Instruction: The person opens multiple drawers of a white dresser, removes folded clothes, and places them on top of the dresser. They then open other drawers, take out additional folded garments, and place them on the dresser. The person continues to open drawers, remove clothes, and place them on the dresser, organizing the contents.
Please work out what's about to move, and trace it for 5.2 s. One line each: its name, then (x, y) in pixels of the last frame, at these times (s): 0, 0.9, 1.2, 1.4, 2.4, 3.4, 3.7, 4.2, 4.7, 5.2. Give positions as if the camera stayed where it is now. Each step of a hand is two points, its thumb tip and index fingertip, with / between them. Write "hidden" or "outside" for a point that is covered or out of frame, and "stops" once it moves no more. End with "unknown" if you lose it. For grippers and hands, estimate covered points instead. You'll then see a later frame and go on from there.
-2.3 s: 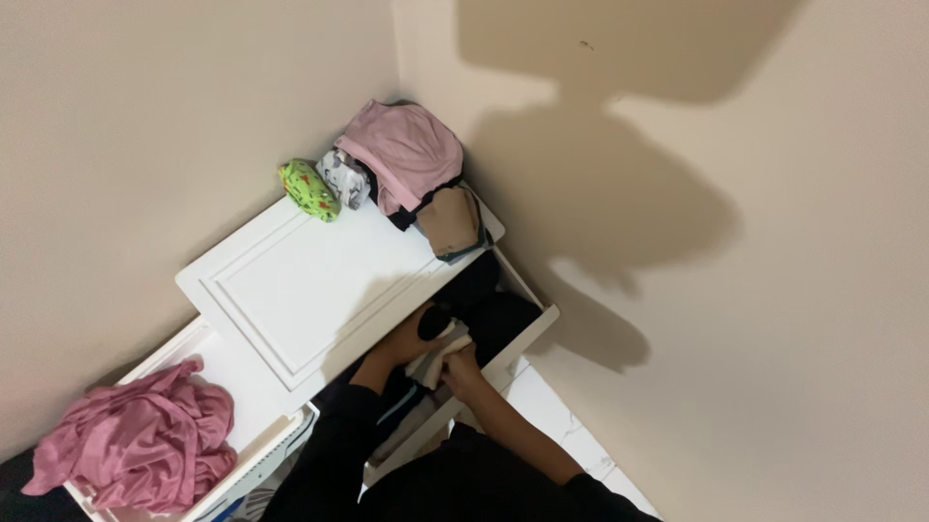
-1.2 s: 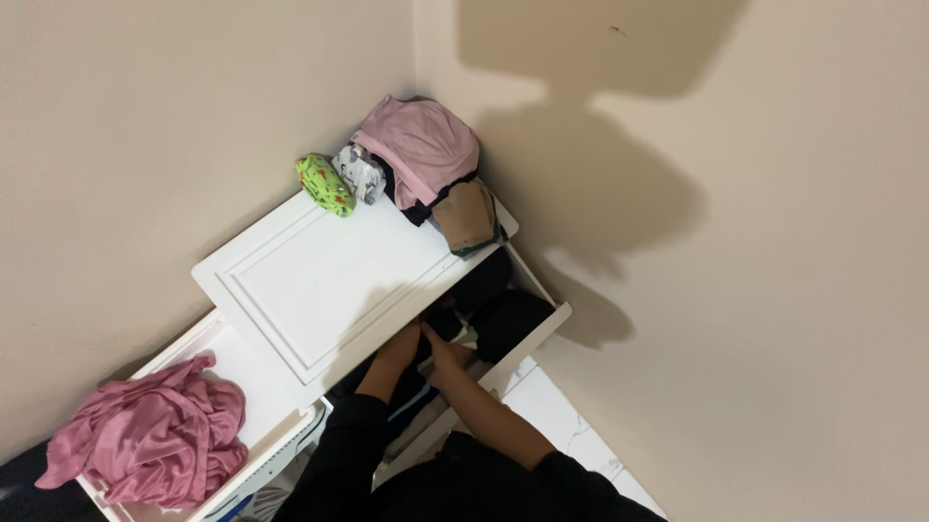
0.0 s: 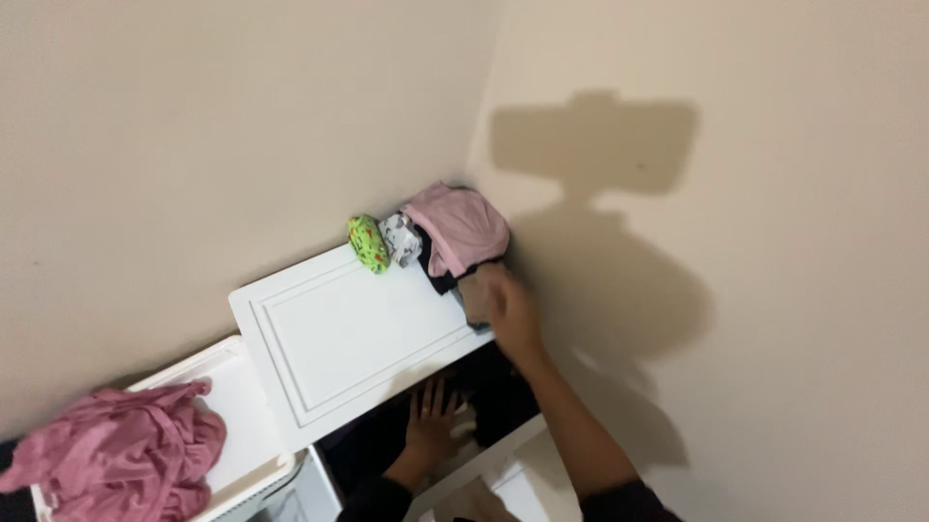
pink bra bundle: (460, 226) (457, 231) (458, 216) (459, 201) (422, 407) (553, 437) (523, 403) (512, 397) (405, 395) (336, 391)
left hand: (459, 444)/(454, 395) (436, 230)/(446, 240) (409, 242)/(437, 252) (414, 248)/(437, 259) (397, 424)/(403, 385) (495, 370)/(484, 340) (490, 382)/(484, 356) (482, 420)/(482, 404) (354, 411)/(386, 389) (304, 425)/(338, 395)
right hand: (488, 288)/(487, 275) (477, 274)/(448, 228) (477, 215)/(449, 201) (482, 198)/(452, 182) (445, 390)/(429, 355) (570, 442)/(554, 423) (542, 403)/(527, 390) (526, 387)/(509, 375) (422, 386)/(427, 362) (358, 379)/(349, 377)

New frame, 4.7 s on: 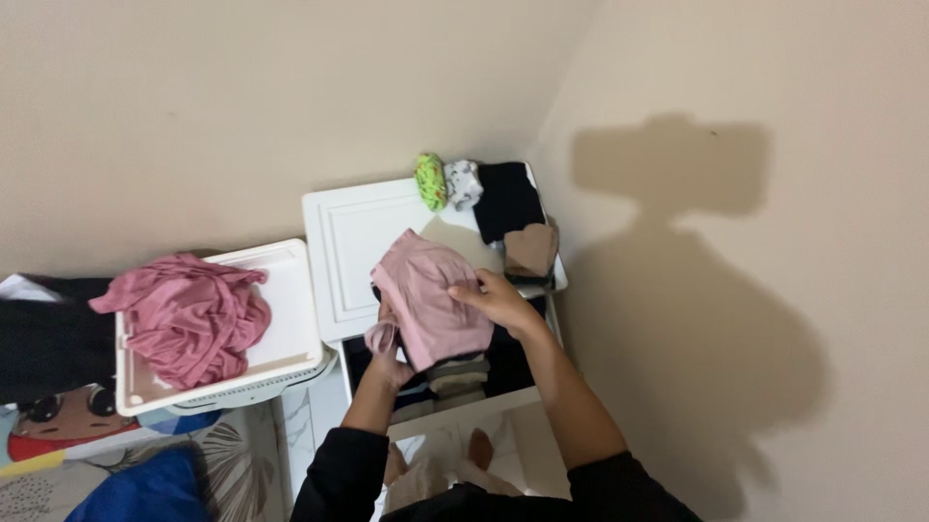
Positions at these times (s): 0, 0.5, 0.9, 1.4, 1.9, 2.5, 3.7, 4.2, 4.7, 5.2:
pink bra bundle: (433, 299) (375, 277) (392, 241) (393, 248) (393, 248) (393, 248) (393, 248) (393, 248) (413, 273) (548, 384)
dark navy bra: hidden (392, 336) (370, 348) (382, 366) (537, 377) (513, 325) (510, 316) (517, 310) stops
left hand: (385, 300)/(415, 296) (339, 299)/(373, 288) (350, 343)/(370, 337) (370, 376)/(389, 365) (503, 341)/(503, 334) (494, 344)/(502, 316) (487, 323)/(486, 301) (417, 311)/(411, 304) (404, 287)/(380, 298) (535, 393)/(535, 391)
right hand: (451, 291)/(460, 279) (397, 271)/(388, 271) (428, 249)/(414, 241) (455, 315)/(460, 296) (557, 386)/(544, 376) (529, 332)/(519, 320) (490, 320)/(498, 293) (488, 311)/(491, 305) (420, 288)/(412, 283) (555, 388)/(545, 382)

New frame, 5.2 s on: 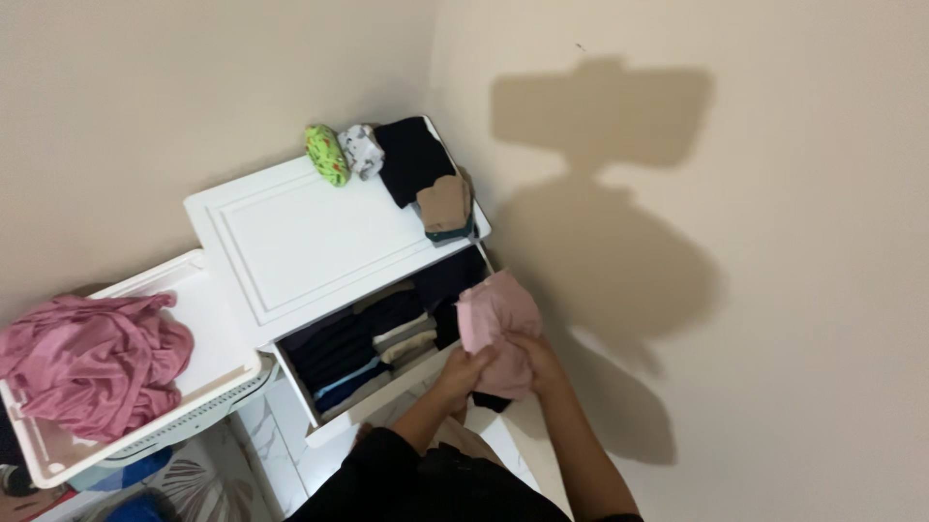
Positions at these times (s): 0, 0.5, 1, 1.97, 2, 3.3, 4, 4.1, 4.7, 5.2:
pink bra bundle: (501, 331) (496, 333) (497, 338) (458, 290) (457, 290) (462, 297) (455, 300) (453, 301) (445, 304) (445, 304)
left hand: (490, 343)/(491, 341) (489, 360)/(493, 337) (489, 352)/(497, 323) (480, 348)/(466, 329) (480, 348)/(465, 334) (474, 362)/(472, 340) (455, 318)/(449, 296) (451, 315)/(447, 305) (382, 412)/(392, 366) (383, 409)/(401, 370)
right hand: (509, 332)/(499, 329) (498, 337)/(502, 325) (509, 338)/(497, 322) (467, 282)/(470, 280) (466, 282)/(469, 281) (435, 318)/(441, 315) (462, 313)/(465, 310) (458, 315)/(465, 315) (453, 341)/(445, 280) (492, 358)/(460, 299)

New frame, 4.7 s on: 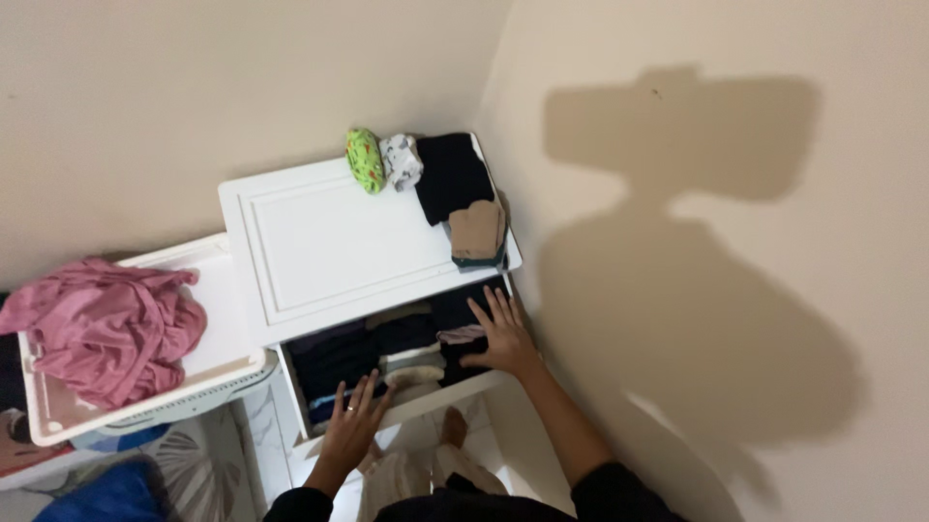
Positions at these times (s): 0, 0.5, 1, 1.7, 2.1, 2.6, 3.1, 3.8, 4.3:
white drawer of folded underwear: (418, 406) (420, 393) (406, 322) (386, 311) (386, 311) (403, 301) (408, 305) (401, 307) (399, 306)
left hand: (378, 423)/(397, 379) (380, 420)/(406, 384) (356, 356)/(349, 313) (282, 344)/(251, 317) (291, 330)/(286, 326) (279, 330)/(277, 329) (284, 346)/(279, 345) (303, 344)/(296, 345) (307, 341)/(297, 343)
right hand: (464, 366)/(468, 302) (500, 392)/(479, 324) (491, 309)/(503, 276) (441, 327)/(466, 308) (366, 344)/(370, 333) (445, 287)/(416, 290) (450, 291)/(428, 293) (435, 291)/(422, 298) (432, 296)/(419, 301)

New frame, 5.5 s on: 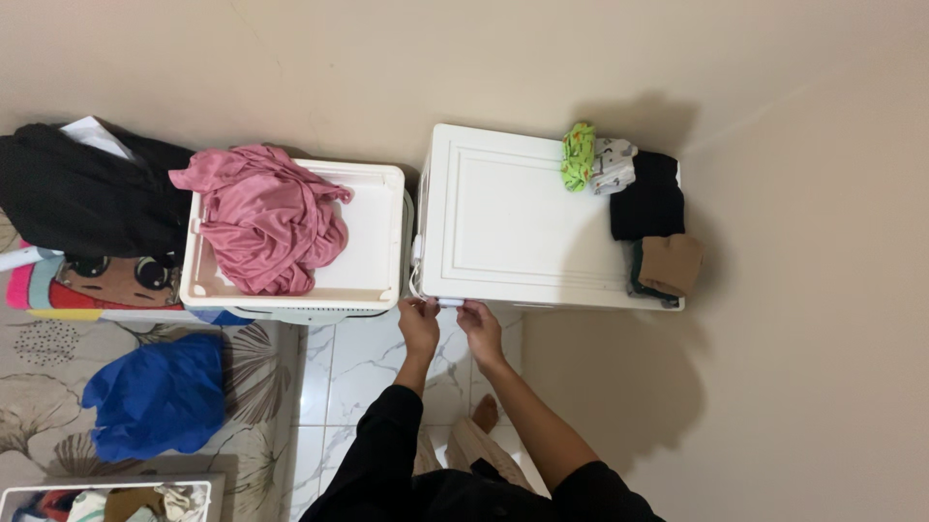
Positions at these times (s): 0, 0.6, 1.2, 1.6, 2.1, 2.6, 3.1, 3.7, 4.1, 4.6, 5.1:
white drawer of socks: hidden hidden (526, 322) (521, 322) (521, 397) (519, 395) (597, 435) stops
dark gray sock: hidden hidden hidden hidden (516, 346) (516, 346) (511, 338) (523, 346) (520, 295) (554, 288) (568, 290)
dark gray sock: hidden hidden hidden hidden (523, 332) (523, 332) (522, 328) (574, 330) (560, 297) (572, 274) (587, 270)
left hand: (430, 298)/(421, 302) (433, 298)/(432, 301) (428, 304)/(428, 303) (428, 369)/(428, 363) (438, 373)/(416, 386) (433, 375)/(419, 382) (459, 385)/(434, 373) (526, 337)/(513, 330) (515, 280)/(518, 278) (558, 278)/(546, 269) (567, 276)/(559, 272)
right hand: (460, 314)/(461, 306) (466, 309)/(462, 305) (486, 325)/(483, 319) (505, 317)/(505, 307) (504, 365)/(506, 366) (492, 404)/(489, 409) (510, 349)/(509, 338) (573, 325)/(578, 315) (552, 294)/(553, 277) (581, 254)/(558, 261) (580, 271)/(575, 257)

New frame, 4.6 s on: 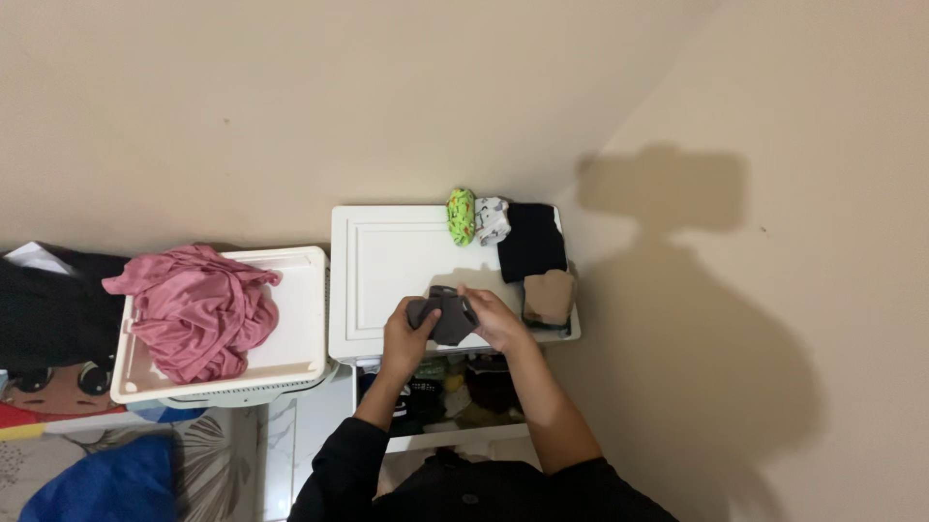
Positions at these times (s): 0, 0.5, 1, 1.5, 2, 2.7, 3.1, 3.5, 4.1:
dark gray sock: (440, 319) (444, 318) (408, 305) (439, 307) (444, 324) (436, 337) (437, 312) (438, 292) (432, 323)
dark gray sock: (456, 304) (461, 298) (482, 278) (461, 259) (439, 286) (438, 300) (445, 290) (453, 277) (432, 303)
left hand: (439, 309)/(431, 303) (442, 306)/(438, 303) (416, 296)/(406, 294) (431, 300)/(437, 289) (438, 298)/(424, 284) (433, 312)/(431, 290) (425, 313)/(419, 298) (429, 320)/(429, 296) (428, 319)/(425, 303)
right hand: (464, 285)/(448, 295) (456, 300)/(453, 289) (481, 272)/(483, 267) (466, 266)/(473, 255) (451, 286)/(455, 278) (435, 308)/(434, 287) (435, 295)/(443, 280) (446, 285)/(452, 263) (431, 305)/(439, 287)

